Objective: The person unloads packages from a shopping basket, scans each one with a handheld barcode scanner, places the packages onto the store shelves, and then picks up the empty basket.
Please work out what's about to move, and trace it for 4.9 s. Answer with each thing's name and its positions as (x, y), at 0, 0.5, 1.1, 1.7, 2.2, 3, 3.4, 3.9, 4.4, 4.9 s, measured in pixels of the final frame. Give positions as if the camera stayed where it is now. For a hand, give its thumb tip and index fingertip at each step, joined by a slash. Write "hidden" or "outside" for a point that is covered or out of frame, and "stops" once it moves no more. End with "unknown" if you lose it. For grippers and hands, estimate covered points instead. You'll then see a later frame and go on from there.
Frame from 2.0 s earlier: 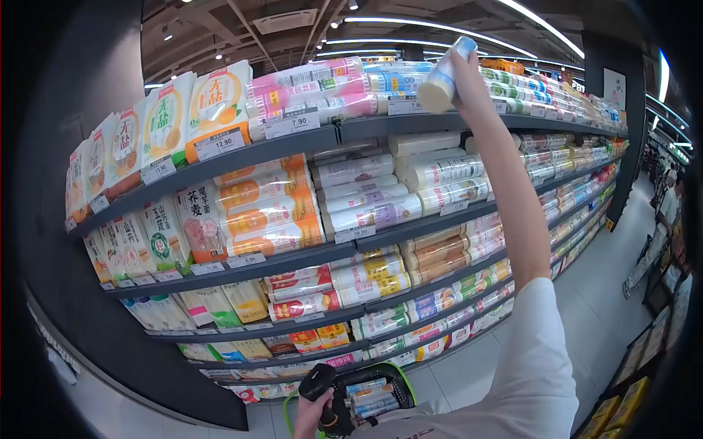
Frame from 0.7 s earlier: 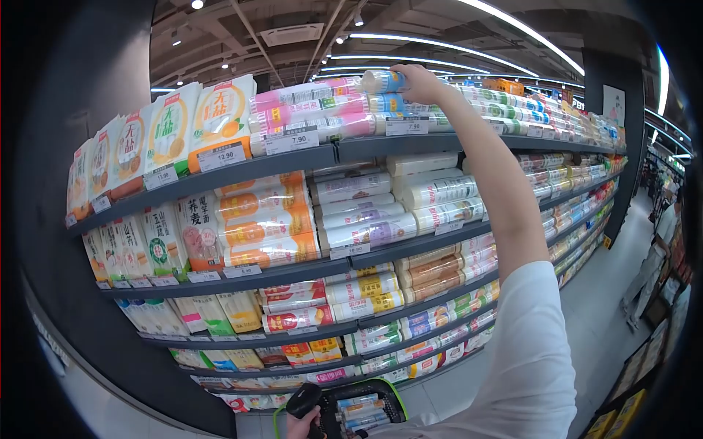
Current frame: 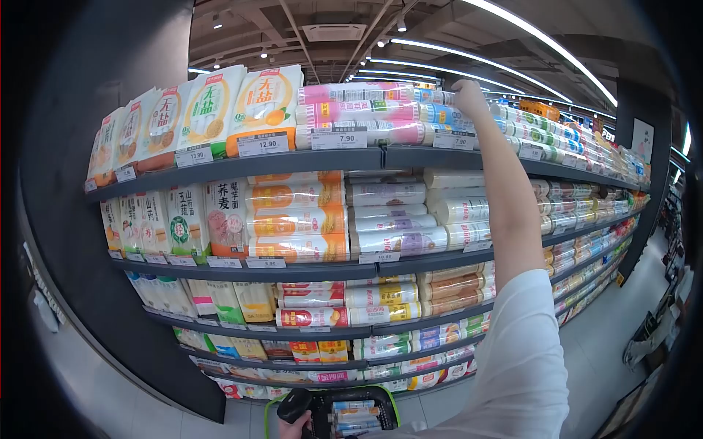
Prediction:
black handheld barcode scanner: (294, 405) (298, 402) outside outside outside outside (297, 429) (314, 412) (320, 404) (335, 399)
blue and white noodle roll: (357, 426) (357, 426) (357, 426) (349, 427) (359, 427) (343, 400) (355, 398) (363, 395) (366, 396) (374, 386)
left hand: (310, 416)/(308, 415) (312, 413)/(310, 411) outside outside outside outside (310, 436)/(308, 437) (326, 422)/(323, 418) (331, 416)/(327, 411) (345, 411)/(342, 407)
right hand: (457, 96)/(454, 89) (463, 104)/(466, 102) (350, 375)/(346, 377) (353, 428)/(353, 419) (358, 430)/(354, 423) (346, 387)/(338, 391) (362, 398)/(347, 391) (363, 404)/(358, 384) (361, 397)/(355, 393) (368, 408)/(381, 378)

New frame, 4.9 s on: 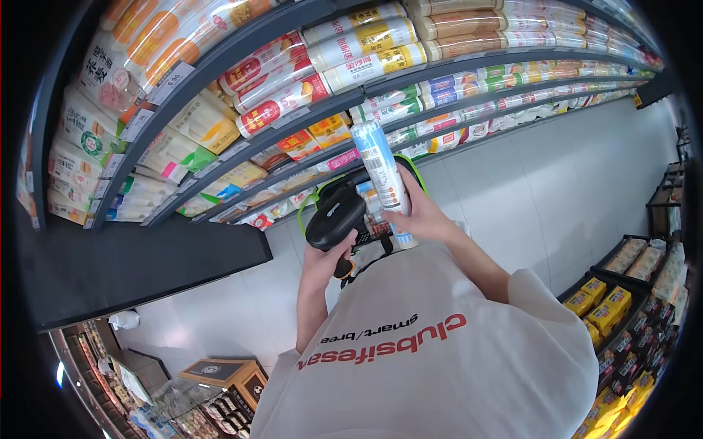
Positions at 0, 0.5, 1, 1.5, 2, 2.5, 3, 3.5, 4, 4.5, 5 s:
black handheld barcode scanner: (335, 218) (346, 197) (352, 178) (348, 188) (348, 188) (349, 184) (339, 183) (332, 202) (317, 217) stops
left hand: (354, 234)/(349, 227) (366, 217)/(363, 209) (372, 198)/(365, 183) (364, 194)/(356, 194) (369, 199)/(359, 198) (370, 192)/(352, 182) (360, 194)/(345, 185) (355, 213)/(338, 197) (343, 229)/(327, 213) (343, 225)/(333, 214) (345, 230)/(338, 222)
right hand: (384, 218)/(392, 165) (391, 214)/(408, 167) unknown

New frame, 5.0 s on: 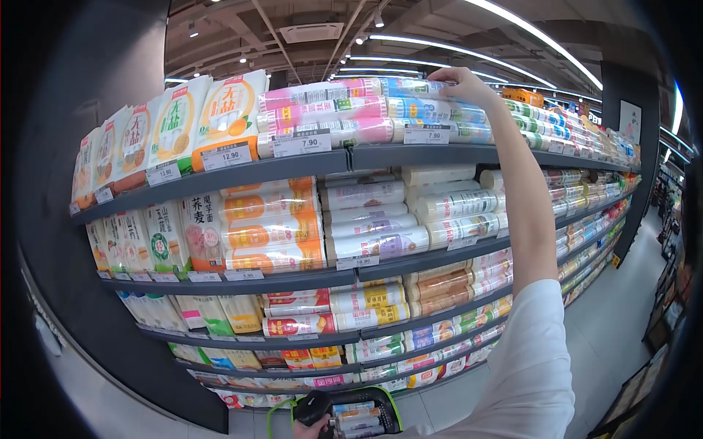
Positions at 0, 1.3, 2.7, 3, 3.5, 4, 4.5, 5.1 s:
black handheld barcode scanner: (312, 407) outside outside outside outside outside outside (302, 419)
blue and white noodle roll: (354, 407) (354, 407) (349, 408) (347, 410) (339, 416) (318, 426) (311, 420) (348, 403)
left hand: (327, 419)/(323, 413) outside outside outside outside outside outside (313, 430)/(309, 424)
right hand: (442, 93)/(428, 81) outside (344, 415)/(340, 406) (343, 416)/(339, 406) (344, 410)/(341, 399) (315, 402)/(307, 407) (315, 405)/(298, 399) (356, 396)/(350, 389)

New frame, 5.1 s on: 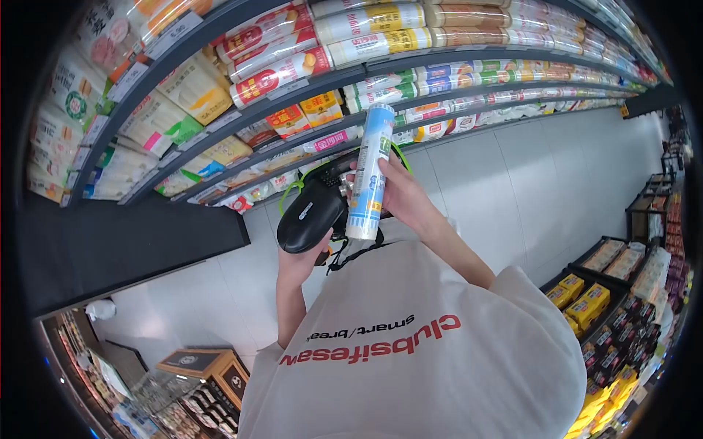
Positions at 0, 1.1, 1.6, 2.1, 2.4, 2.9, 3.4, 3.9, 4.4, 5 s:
black handheld barcode scanner: (311, 216) (330, 180) (338, 173) (322, 175) (308, 176) (299, 187) (313, 175) (317, 195) (310, 224) (327, 283)
blue and white noodle roll: (370, 172) (386, 159) (388, 155) hidden hidden hidden hidden hidden hidden hidden
left hand: (330, 229)/(322, 221) (350, 197)/(346, 192) (357, 194)/(353, 186) (343, 189)/(336, 178) (332, 195)/(320, 180) (322, 204)/(308, 188) (338, 195)/(319, 170) (341, 212)/(324, 192) (323, 233)/(320, 235) (340, 288)/(336, 294)
right hand: (382, 160)/(369, 149) (364, 179)/(369, 157) (367, 182)/(367, 151) unknown

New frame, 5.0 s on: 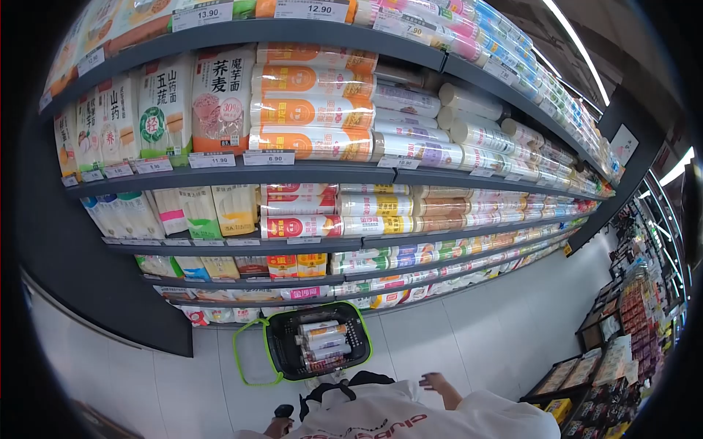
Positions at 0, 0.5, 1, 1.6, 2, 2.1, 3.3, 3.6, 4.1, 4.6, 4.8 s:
black handheld barcode scanner: (283, 413) (286, 380) (301, 430) (383, 401) (350, 438) outside (328, 386) (323, 385) (324, 383) (310, 412) (292, 417)
orange and white noodle roll: (325, 331) (325, 331) (325, 331) (325, 331) (325, 331) (325, 331) (325, 331) (320, 333) (326, 341) (336, 343) (352, 330)
left hand: (295, 419)/(292, 423) (298, 387)/(294, 388) (313, 438)/outside (386, 409)/(378, 403) outside outside (329, 394)/(323, 390) (325, 392)/(319, 387) (326, 391)/(318, 385) (319, 417)/(313, 417) (304, 423)/(298, 424)
right hand: (424, 376)/(421, 376) (418, 371)/(414, 373) (433, 371)/(427, 373) (466, 391)/(461, 394) (447, 379)/(442, 381) (443, 374)/(438, 376) (336, 352)/(338, 342) (322, 340)/(316, 327) (325, 343)/(318, 338) (335, 345)/(322, 332) (357, 310)/(327, 310)

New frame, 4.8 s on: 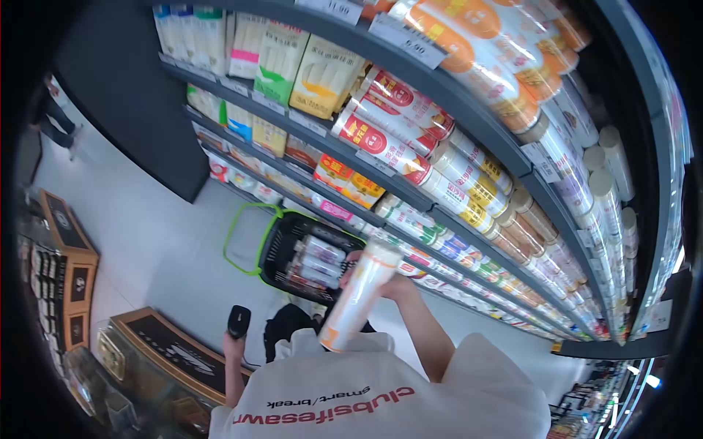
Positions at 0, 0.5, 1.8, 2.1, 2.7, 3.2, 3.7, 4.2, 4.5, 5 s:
black handheld barcode scanner: (238, 322) (285, 301) (377, 300) (388, 299) (374, 290) (354, 299) (309, 306) (324, 308) (324, 315) (332, 315)
orange and white noodle roll: (359, 295) (386, 281) (455, 255) (441, 261) (509, 235) (606, 170) (593, 84) (586, 78) (583, 75) (577, 70)
left hand: (244, 334)/(239, 331) (293, 325)/(287, 320) (380, 323)/(379, 311) (392, 322)/(388, 310) (376, 315)/(373, 301) (363, 322)/(356, 313) (321, 326)/(316, 319) (338, 325)/(331, 321) (338, 332)/(330, 328) (345, 334)/(337, 329)
right hand: (383, 285)/(349, 258) (416, 267)/(386, 260) (475, 266)/(473, 244) (448, 272)/(459, 248) (498, 273)/(539, 239) (606, 189)/(635, 167) (596, 97)/(611, 80) (584, 76)/(596, 72) (581, 83)/(599, 77) (581, 94)/(594, 77)

